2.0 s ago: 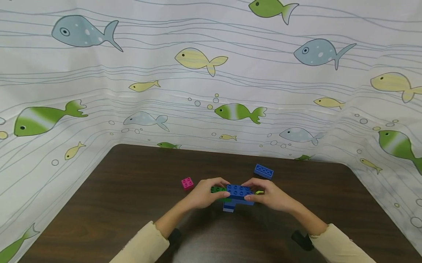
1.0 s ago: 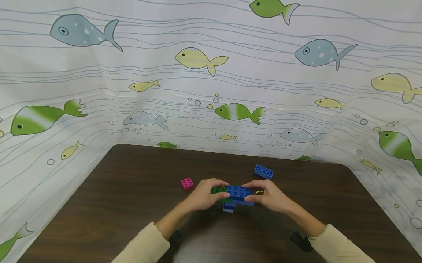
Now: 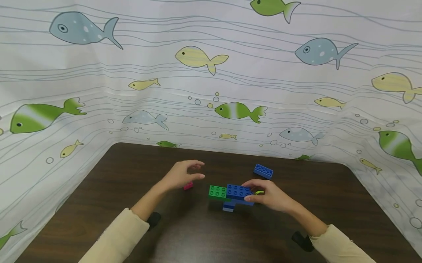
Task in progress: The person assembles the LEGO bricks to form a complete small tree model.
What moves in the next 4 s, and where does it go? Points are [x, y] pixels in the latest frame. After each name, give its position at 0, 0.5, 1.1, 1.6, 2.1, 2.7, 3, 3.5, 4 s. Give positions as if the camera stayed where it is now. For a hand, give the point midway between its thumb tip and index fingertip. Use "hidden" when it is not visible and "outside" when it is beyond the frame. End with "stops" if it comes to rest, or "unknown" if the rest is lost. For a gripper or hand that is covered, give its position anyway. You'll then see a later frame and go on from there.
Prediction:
pink 2x2 brick: [188, 186] [188, 182] [197, 178] [217, 187] [222, 189] stops
left hand: [200, 173] [184, 183] [194, 181] [214, 190] [220, 191] stops

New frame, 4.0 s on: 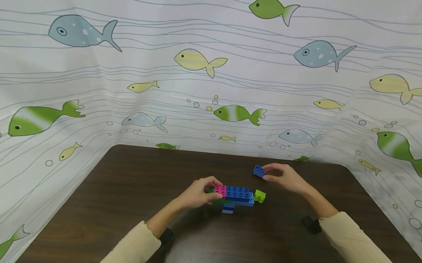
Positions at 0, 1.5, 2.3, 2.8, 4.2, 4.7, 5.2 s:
light blue 2x4 brick: [262, 172] [267, 183] [270, 186] [272, 189] [234, 190] stops
right hand: [261, 175] [270, 186] [274, 184] [276, 189] [238, 192] stops

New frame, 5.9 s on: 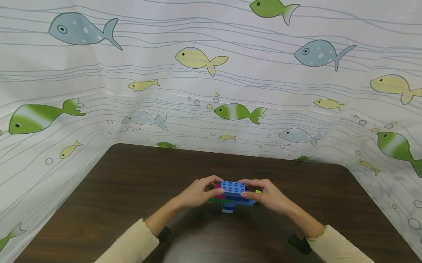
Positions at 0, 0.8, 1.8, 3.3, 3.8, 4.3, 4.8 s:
lime green 2x2 brick: [258, 192] [258, 192] [260, 196] [237, 181] [235, 183] stops
right hand: [237, 190] [240, 189] [258, 199] [238, 184] [234, 186] stops

